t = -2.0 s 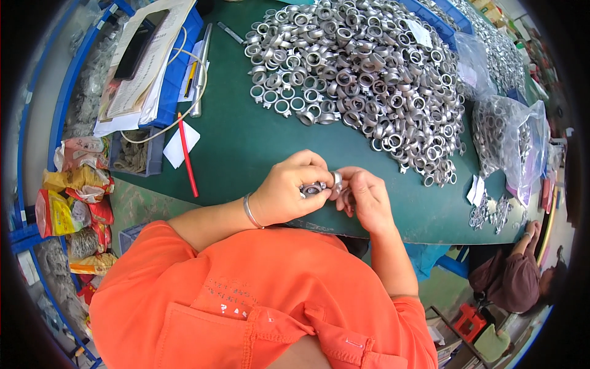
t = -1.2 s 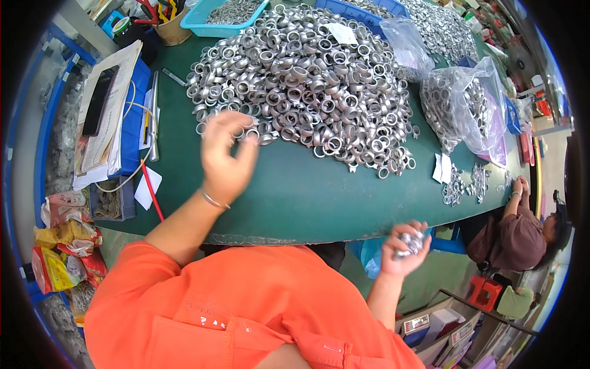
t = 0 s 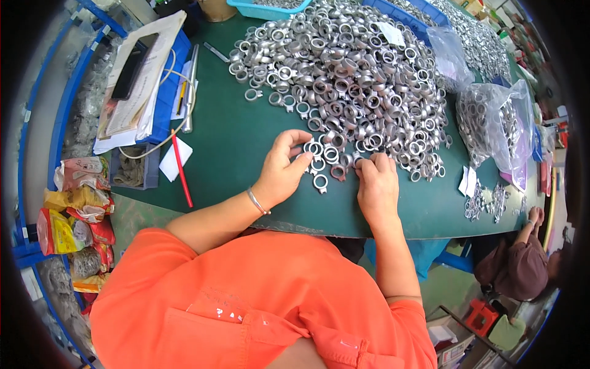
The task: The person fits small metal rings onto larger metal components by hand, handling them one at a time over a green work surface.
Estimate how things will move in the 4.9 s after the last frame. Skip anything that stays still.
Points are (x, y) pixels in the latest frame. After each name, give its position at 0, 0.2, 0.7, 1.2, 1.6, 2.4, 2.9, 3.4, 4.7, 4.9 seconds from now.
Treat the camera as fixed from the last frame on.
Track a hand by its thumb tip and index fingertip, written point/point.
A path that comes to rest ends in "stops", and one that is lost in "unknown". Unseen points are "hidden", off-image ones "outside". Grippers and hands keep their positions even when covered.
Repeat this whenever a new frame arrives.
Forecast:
silver metal ring: (357, 161) (354, 174) (349, 186) (351, 182) hidden hidden hidden hidden hidden hidden
silver metal ring: (347, 161) (347, 161) (347, 161) (347, 161) (348, 160) (343, 183) hidden hidden hidden hidden
silver metal ring: (338, 172) (338, 172) (338, 172) (338, 172) (338, 172) (338, 172) (334, 177) (327, 191) hidden hidden
silver metal ring: hidden hidden hidden hidden hidden hidden hidden hidden (333, 162) (335, 180)
left hand: (308, 153)/(308, 138) (322, 171)/(322, 162) (337, 195)/(338, 186) (334, 179)/(345, 178) (323, 171)/(332, 174) (327, 189)/(334, 181) (317, 180)/(317, 183) (327, 185)/(327, 186) (320, 179)/(320, 182) (326, 179)/(326, 182)
right hand: (364, 170)/(362, 164) (356, 186)/(357, 183) (350, 193)/(351, 188) (353, 194)/(349, 187) (348, 167)/(353, 163) (332, 195)/(344, 176) (341, 179)/(345, 173) (349, 187)/(346, 176) (335, 172)/(337, 167) (331, 189)/(333, 183)

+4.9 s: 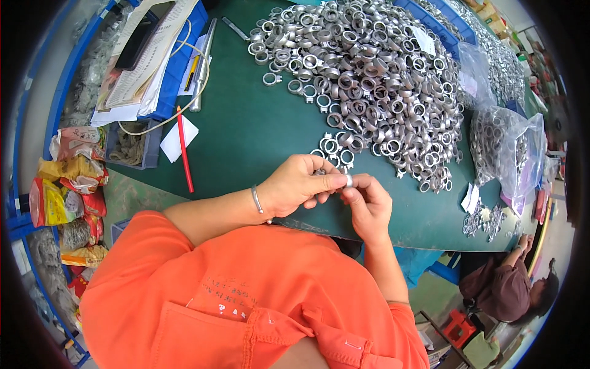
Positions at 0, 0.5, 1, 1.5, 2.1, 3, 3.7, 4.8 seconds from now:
silver metal ring: hidden hidden (359, 148) (355, 179) (355, 189) hidden hidden hidden
silver metal ring: hidden hidden hidden hidden hidden (347, 176) (360, 184) hidden
silver metal ring: hidden hidden hidden (355, 140) (355, 140) (355, 140) (355, 140) (349, 181)
handful of silver metal rings: (318, 173) (319, 185) (315, 176) (319, 184) (317, 179) (316, 177) (311, 173) (314, 184)
left hand: (340, 179)/(338, 181) (336, 189)/(339, 181) (335, 183)/(332, 173) (341, 192)/(347, 185) (337, 185)/(339, 173) (337, 185)/(339, 180) (331, 176)/(336, 163) (335, 191)/(340, 185)
right hand: (342, 189)/(345, 184) (352, 181)/(344, 173) (362, 154)/(368, 142) (363, 175)/(349, 168) (354, 203)/(364, 179) (347, 179)/(351, 174) (370, 189)/(365, 170) (341, 190)/(345, 172)

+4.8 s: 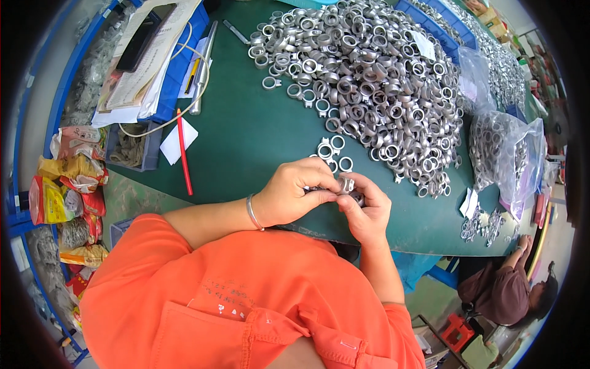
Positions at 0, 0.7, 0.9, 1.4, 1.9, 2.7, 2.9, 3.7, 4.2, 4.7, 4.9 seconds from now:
silver metal ring: (347, 185) (341, 181) (340, 184) (341, 188) (448, 171) hidden hidden hidden hidden hidden hidden
silver metal ring: (346, 164) (346, 164) (346, 164) (346, 164) (346, 164) (344, 164) (346, 166) (342, 188) (341, 191) hidden hidden
handful of silver metal rings: (312, 188) (309, 175) (309, 181) (309, 186) (304, 180) (294, 202) (297, 200) (309, 191) (310, 187) (292, 196) (289, 196)
left hand: (332, 196)/(337, 190) (329, 182)/(331, 178) (329, 186)/(334, 176) (331, 192)/(334, 182) (326, 186)/(326, 181) (311, 177)/(315, 186) (317, 178)/(316, 182) (329, 202)/(333, 195) (332, 199)/(330, 191) (307, 169)/(312, 177) (311, 171)/(311, 175)
right hand: (338, 194)/(343, 177) (335, 193)/(340, 175) (337, 194)/(335, 183) (339, 192)/(337, 181) (448, 177)/(456, 168) (348, 169)/(350, 165) (348, 174)/(350, 173) (337, 202)/(346, 196) (337, 200)/(349, 199) (329, 161)/(332, 157) (328, 172)/(332, 168)

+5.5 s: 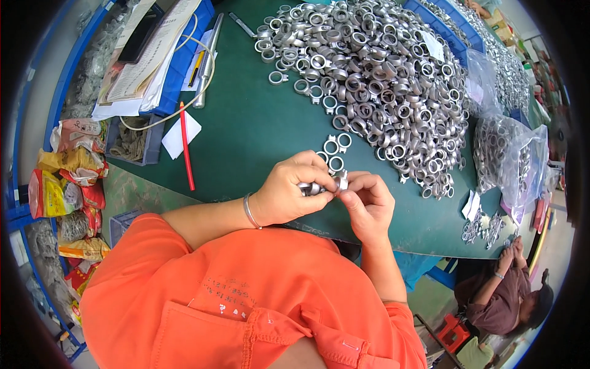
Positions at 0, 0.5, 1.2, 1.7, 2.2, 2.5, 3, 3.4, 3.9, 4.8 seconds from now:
silver metal ring: (342, 181) (343, 187) (538, 180) hidden hidden hidden hidden hidden hidden hidden
silver metal ring: (335, 184) (335, 184) (335, 184) (335, 184) (335, 184) (337, 185) (336, 188) (340, 191) (348, 194) (343, 195)
handful of silver metal rings: (312, 189) (311, 189) (307, 175) (397, 224) hidden hidden hidden hidden hidden hidden
left hand: (328, 195)/(333, 187) (327, 196)/(333, 189) (325, 183)/(324, 177) (389, 233)/(406, 227) (318, 146)/(328, 137) (309, 170)/(317, 154) (325, 183)/(329, 184) (332, 200)/(330, 193) (329, 199)/(335, 195) (328, 195)/(334, 187)
right hand: (341, 194)/(348, 187) (337, 200)/(356, 196) (531, 170)/(538, 166) (417, 223)/(412, 211) (436, 258)/(436, 256) (350, 197)/(357, 191) (340, 198)/(340, 192) (346, 198)/(349, 186) (339, 202)/(350, 184) (339, 199)/(345, 186)

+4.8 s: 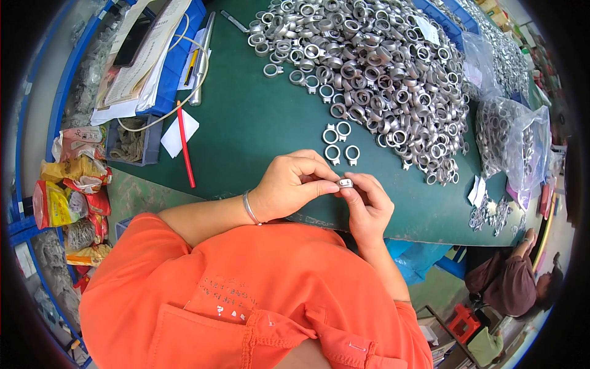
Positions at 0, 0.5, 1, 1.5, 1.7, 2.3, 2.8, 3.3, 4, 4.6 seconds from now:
silver metal ring: (345, 184) (342, 183) (455, 160) hidden hidden hidden hidden hidden hidden hidden
silver metal ring: (352, 153) (352, 153) (352, 153) (352, 153) (350, 155) (339, 175) (343, 178) hidden hidden hidden
silver metal ring: (333, 152) (333, 152) (333, 152) (333, 152) (333, 152) (333, 152) (333, 152) (334, 151) (341, 170) (314, 174)
left hand: (330, 185)/(335, 177) (329, 187)/(335, 178) (322, 187)/(325, 182) (320, 181)/(322, 178) (318, 177)/(322, 174) (330, 188)/(334, 182) (333, 186)/(337, 173) (306, 145)/(313, 150) (327, 181)/(331, 176) (317, 155)/(333, 165)
right hand: (341, 188)/(347, 175) (339, 188)/(343, 176) (455, 163)/(461, 157) (392, 156)/(395, 146) (348, 167)/(352, 162) (345, 182)/(345, 166) (339, 189)/(349, 170) (336, 161)/(338, 154) (336, 182)/(339, 161) (311, 204)/(317, 189)

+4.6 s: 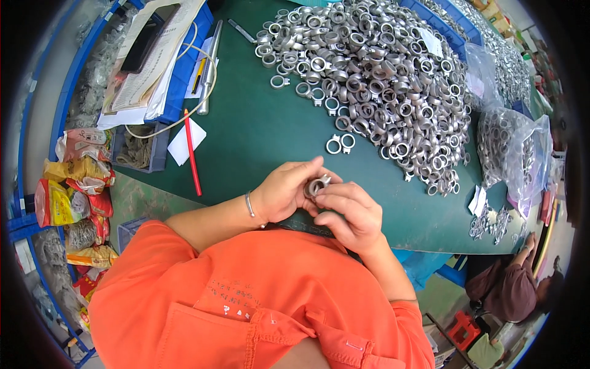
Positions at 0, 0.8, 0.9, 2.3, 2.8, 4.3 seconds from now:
silver metal ring: (348, 141) (343, 179) (343, 181) hidden hidden hidden
silver metal ring: (334, 146) (334, 146) (334, 146) (341, 175) (342, 184) hidden
left hand: (322, 167)/(338, 177) (337, 189)/(337, 182) (335, 191)/(337, 185) (331, 186)/(333, 180) (328, 176)/(335, 172) (331, 179)/(331, 179)
right hand: (316, 214)/(322, 200) (348, 185)/(344, 173) (345, 189)/(341, 175) (347, 179)/(347, 176) (339, 190)/(343, 180) (356, 192)/(367, 175)

